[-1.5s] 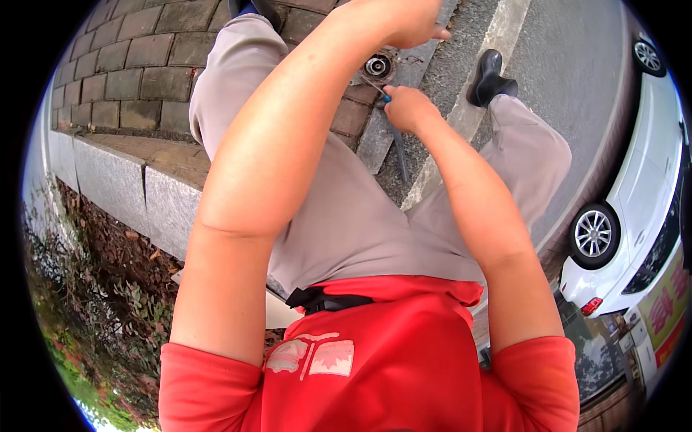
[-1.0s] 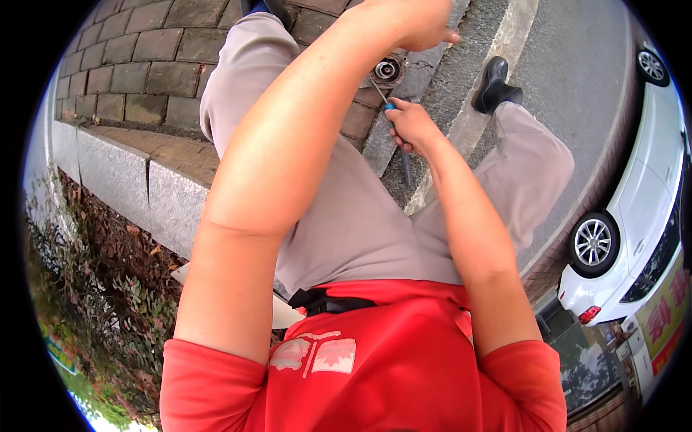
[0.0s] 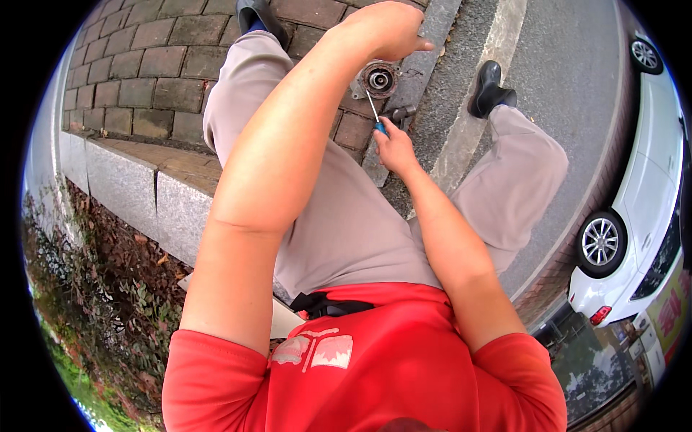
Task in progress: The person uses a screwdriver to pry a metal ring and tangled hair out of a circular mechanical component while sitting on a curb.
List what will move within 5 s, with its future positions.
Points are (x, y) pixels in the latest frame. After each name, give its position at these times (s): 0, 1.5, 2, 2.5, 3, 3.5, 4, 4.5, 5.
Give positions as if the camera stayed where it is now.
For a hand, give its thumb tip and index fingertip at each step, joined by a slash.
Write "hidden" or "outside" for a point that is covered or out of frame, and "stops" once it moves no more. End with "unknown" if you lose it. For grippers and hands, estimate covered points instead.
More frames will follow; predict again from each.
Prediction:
blue-handled screwdriver: (378, 123) (378, 103) (376, 103) (373, 105) (370, 106) (375, 107) (365, 109) (375, 106) (365, 110)
left hand: (427, 45)/(412, 28) (424, 37)/(407, 19) (428, 37)/(410, 18) (426, 42)/(399, 30) (429, 36)/(404, 16) (435, 35)/(412, 14) (423, 43)/(398, 31) (430, 42)/(408, 21) (422, 40)/(402, 23)
right hand: (377, 132)/(379, 119) (382, 110)/(383, 98) (379, 107)/(378, 98) (345, 122)/(349, 108) (369, 112)/(373, 102) (380, 118)/(382, 107) (356, 130)/(364, 106) (379, 115)/(380, 105) (360, 137)/(366, 119)

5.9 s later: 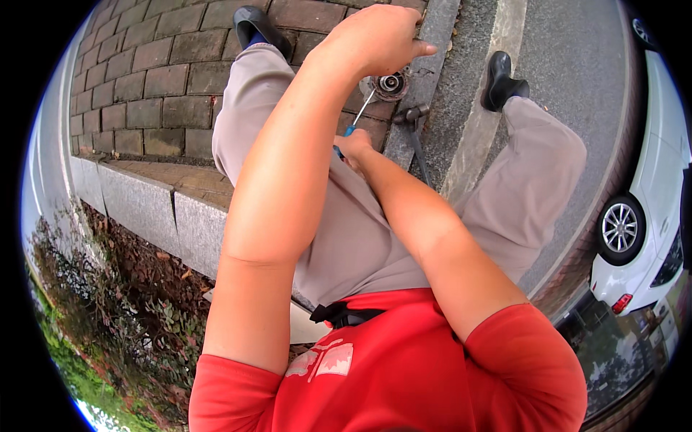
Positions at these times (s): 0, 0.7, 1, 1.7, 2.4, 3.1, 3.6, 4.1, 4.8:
blue-handled screwdriver: (351, 129) (367, 126) (344, 115) (376, 125) (357, 112) (365, 111) (376, 111) (379, 113) (387, 110)
right hand: (328, 135)/(341, 145) (356, 128)/(368, 135) (331, 111)/(335, 127) (365, 124)/(373, 139) (349, 104)/(350, 121) (377, 80)/(359, 103) (383, 88)/(371, 112) (381, 95)/(377, 120) (385, 99)/(380, 124)

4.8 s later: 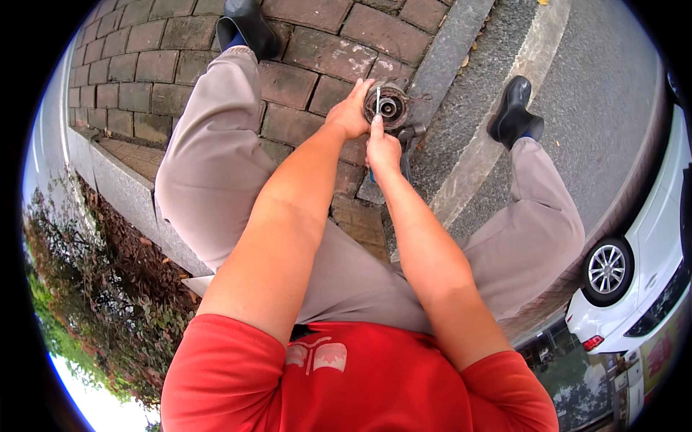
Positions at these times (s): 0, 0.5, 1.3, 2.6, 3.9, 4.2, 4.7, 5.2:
blue-handled screwdriver: (376, 130) (368, 114) (368, 124) (364, 123) (368, 132) (367, 131) (369, 136) (372, 135)
left hand: (372, 119)/(370, 80) (367, 112)/(365, 80) (369, 120)/(369, 80) (362, 117)/(369, 82) (368, 119)/(383, 81) stops
right hand: (375, 118)/(367, 142) (366, 106)/(369, 131) (366, 112)/(371, 126) (373, 104)/(358, 117) (376, 121)/(361, 129) (378, 114)/(363, 124) (380, 121)/(364, 130) (385, 115)/(369, 125)

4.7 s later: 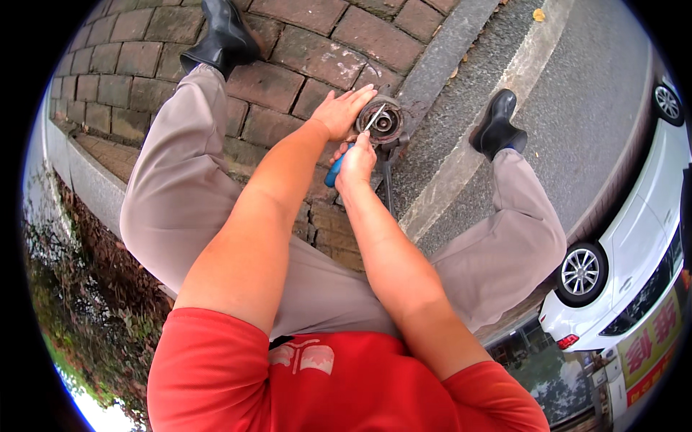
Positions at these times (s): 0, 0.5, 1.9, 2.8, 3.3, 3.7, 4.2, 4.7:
blue-handled screwdriver: (356, 144) (360, 143) (358, 184) (375, 133) (375, 134) (355, 139) (336, 136) hidden
round metal mechanical component: (382, 122) (385, 121) (380, 116) (373, 112) (373, 114) (379, 115) (379, 116) (395, 116)
left hand: (356, 123)/(375, 91) (354, 126)/(375, 90) (355, 109)/(349, 119) (352, 118)/(349, 124) (349, 122)/(345, 123) (358, 128)/(349, 120) (355, 118)/(349, 117) (368, 117)/(361, 109)
right hand: (368, 128)/(351, 137) (373, 123)/(356, 133) (356, 182)/(360, 180) (372, 141)/(387, 139) (373, 140)/(387, 143) (344, 145)/(353, 151) (320, 136)/(320, 137) (336, 131)/(332, 137)

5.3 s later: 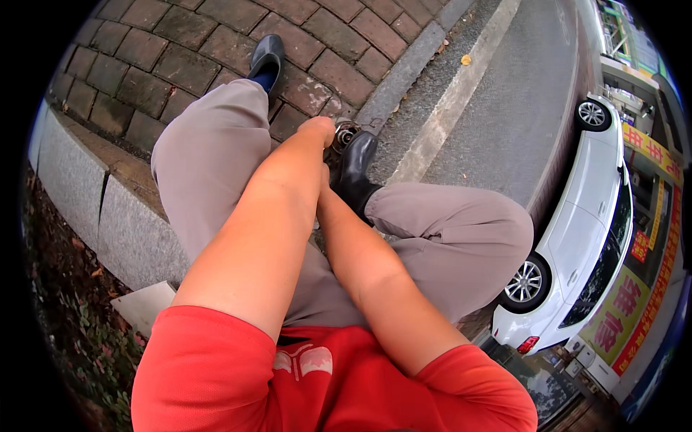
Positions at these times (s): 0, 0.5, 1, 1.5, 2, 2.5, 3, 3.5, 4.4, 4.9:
blue-handled screwdriver: hidden (318, 151) (304, 153) (312, 159) (320, 152) (333, 160) (304, 148) (308, 144) (311, 150) (306, 179)
left hand: (317, 142)/(321, 137) (319, 138)/(317, 139) (326, 134)/(324, 133) (323, 136)/(319, 137) (328, 136)/(324, 135) (330, 127)/(326, 127) (320, 125)/(316, 123) (318, 122)/(314, 120) (324, 128)/(318, 125) (335, 141)/(329, 140)
right hand: (303, 153)/(298, 157) (311, 150)/(310, 164) (296, 148)/(288, 157) (305, 157)/(301, 169) (312, 149)/(302, 162) (327, 147)/(324, 162) (300, 147)/(298, 158) (304, 139)/(292, 147) (307, 148)/(298, 158) (297, 176)/(291, 191)

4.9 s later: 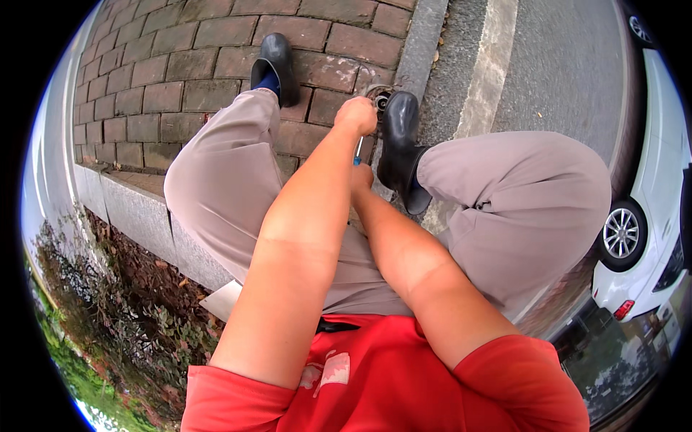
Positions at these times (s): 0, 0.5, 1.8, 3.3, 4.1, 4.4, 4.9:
blue-handled screwdriver: (358, 158) hidden (365, 35) (381, 71) (377, 76) (383, 79) (391, 79)
right hand: (347, 157)/(346, 172) (343, 173)/(355, 175) (357, 31)/(355, 22) (368, 50)/(374, 43) (358, 38)/(372, 40) (368, 42)/(377, 54) (390, 37)/(403, 46)

